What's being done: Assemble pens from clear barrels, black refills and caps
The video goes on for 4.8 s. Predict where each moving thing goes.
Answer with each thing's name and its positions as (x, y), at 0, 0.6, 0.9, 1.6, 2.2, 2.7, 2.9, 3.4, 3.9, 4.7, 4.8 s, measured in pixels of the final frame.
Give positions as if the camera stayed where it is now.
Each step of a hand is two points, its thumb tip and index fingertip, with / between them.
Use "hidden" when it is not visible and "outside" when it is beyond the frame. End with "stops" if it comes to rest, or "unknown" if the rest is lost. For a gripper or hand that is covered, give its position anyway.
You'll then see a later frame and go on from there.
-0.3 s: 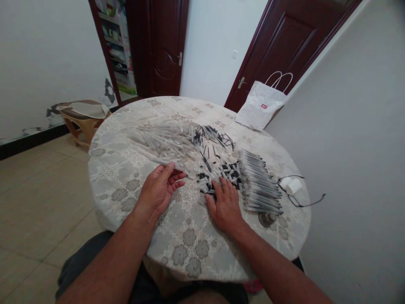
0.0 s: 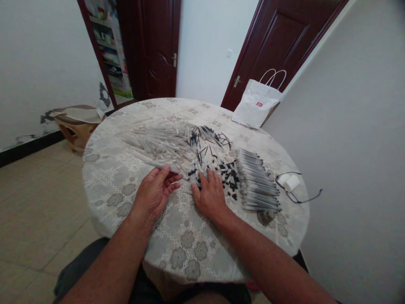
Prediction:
left hand: (172, 166)/(171, 172) (175, 168)/(172, 174) (176, 169)/(173, 173) (179, 170)/(175, 174) (179, 170)/(175, 175) (179, 170)/(174, 175) stops
right hand: (194, 185)/(200, 173) (214, 182)/(223, 173) (213, 177)/(220, 169) (211, 174)/(216, 167) (210, 177)/(215, 168) (213, 178)/(217, 171) (214, 179)/(219, 173) (212, 184)/(218, 176) (213, 182)/(216, 177) (211, 185)/(216, 179) (210, 185)/(215, 177)

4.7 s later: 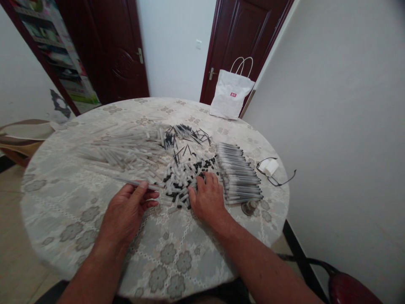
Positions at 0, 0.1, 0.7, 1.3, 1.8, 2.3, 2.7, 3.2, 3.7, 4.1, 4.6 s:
clear pen barrel: (139, 183) (139, 183) (140, 184) (136, 186) (133, 185) (128, 185) (132, 183) (140, 165) (149, 173) (154, 177) (161, 178)
pile of clear and black pen caps: (187, 179) (186, 179) (185, 180) (184, 185) (177, 178) (171, 177) (174, 178) (177, 176) (186, 171) stops
clear pen cap: hidden hidden hidden hidden hidden hidden hidden hidden (192, 177) (177, 183) (179, 179)
left hand: (150, 183)/(147, 188) (150, 183)/(148, 188) (149, 184)/(149, 187) (144, 183)/(146, 188) (139, 181)/(144, 187) (137, 181)/(141, 186) (140, 181)/(143, 186) (148, 161)/(148, 168) (154, 170)/(155, 176) (161, 174)/(160, 177) (166, 177)/(165, 177)
right hand: (191, 189)/(196, 180) (190, 189)/(194, 179) (184, 179)/(189, 170) (190, 180)/(194, 168) (162, 200)/(175, 172) (170, 172)/(172, 160) (190, 164)/(188, 160) (193, 173)/(189, 167) (192, 180)/(188, 180) (182, 186)/(178, 185) (182, 183)/(178, 180)

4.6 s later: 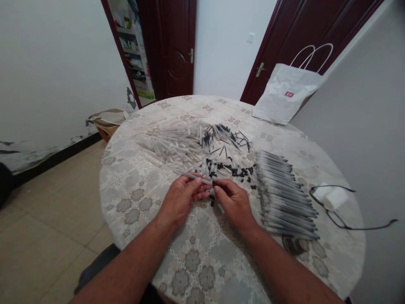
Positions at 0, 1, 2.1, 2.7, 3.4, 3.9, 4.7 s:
clear pen barrel: (197, 178) (200, 178) (199, 181) (197, 182) (197, 182) (197, 182) (217, 173)
left hand: (203, 179)/(201, 178) (208, 179)/(204, 178) (207, 183)/(204, 181) (209, 186)/(205, 184) (208, 185)/(205, 184) (209, 186)/(206, 184) (209, 194)/(209, 189)
right hand: (217, 189)/(213, 183) (220, 188)/(216, 182) (218, 191)/(217, 192) (222, 188)/(220, 201) (218, 193)/(217, 194) (220, 190)/(219, 201) (227, 185)/(223, 181)

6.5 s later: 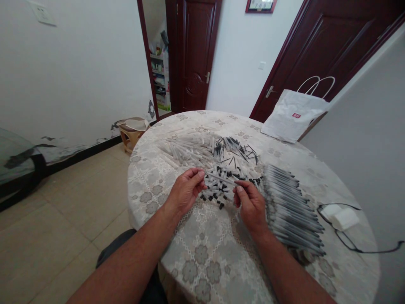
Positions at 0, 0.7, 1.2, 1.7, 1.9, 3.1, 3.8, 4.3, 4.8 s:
clear pen barrel: (221, 180) (213, 182) (214, 182) (214, 184) (213, 184) (283, 183) (278, 178) hidden hidden
left hand: (205, 174)/(203, 173) (200, 170)/(202, 167) (203, 170)/(203, 170) (203, 173)/(203, 171) (203, 173)/(203, 171) (217, 186)/(217, 187) (215, 188)/(216, 188) stops
right hand: (239, 188)/(235, 184) (227, 198)/(221, 190) (228, 193)/(225, 193) (228, 192)/(228, 195) (229, 193)/(228, 196) (292, 187)/(289, 187) (281, 180)/(275, 179) (237, 168)/(244, 169) (225, 170)/(232, 167)

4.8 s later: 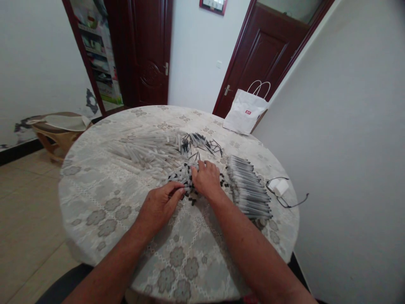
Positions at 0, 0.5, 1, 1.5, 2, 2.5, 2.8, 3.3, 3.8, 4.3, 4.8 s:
left hand: (184, 190)/(186, 190) (185, 192)/(187, 190) stops
right hand: (194, 168)/(200, 164) (202, 163)/(209, 164) (203, 159)/(209, 161) (201, 162)/(207, 163) (202, 169)/(209, 170) (200, 177)/(206, 174) (203, 177)/(209, 174) (200, 177)/(204, 171) (204, 194)/(211, 188) (205, 195)/(210, 190) (206, 193)/(213, 184)

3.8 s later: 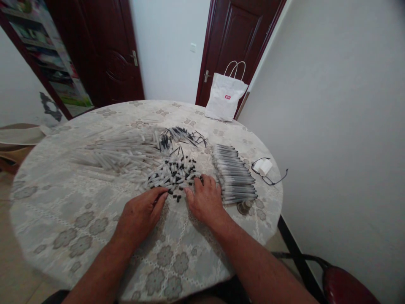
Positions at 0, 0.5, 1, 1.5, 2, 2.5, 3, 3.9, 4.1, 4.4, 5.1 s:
pile of clear and black pen caps: (174, 176) (175, 174) (174, 175) (173, 177) (166, 180) (174, 179) (171, 179) (167, 182) stops
clear pen cap: hidden hidden hidden hidden hidden hidden hidden (136, 182) (140, 182) (144, 181) (128, 184)
left hand: (166, 197)/(168, 192) (167, 197)/(169, 192) (165, 196)/(167, 191) (160, 194)/(157, 181) (167, 203)/(160, 178) (160, 195)/(156, 178) (157, 189)/(148, 176) (132, 183)/(138, 176) (139, 182)/(140, 176) (145, 181)/(148, 181) (133, 185)/(138, 192)
right hand: (187, 189)/(195, 182) (188, 190)/(195, 184) (191, 188)/(198, 177) (190, 176)/(194, 167) (171, 176)/(173, 168) (194, 164)/(188, 161) (189, 165)/(186, 165) (187, 171)/(183, 171) (182, 170)/(179, 169) (153, 186)/(148, 185) (175, 137)/(182, 132)

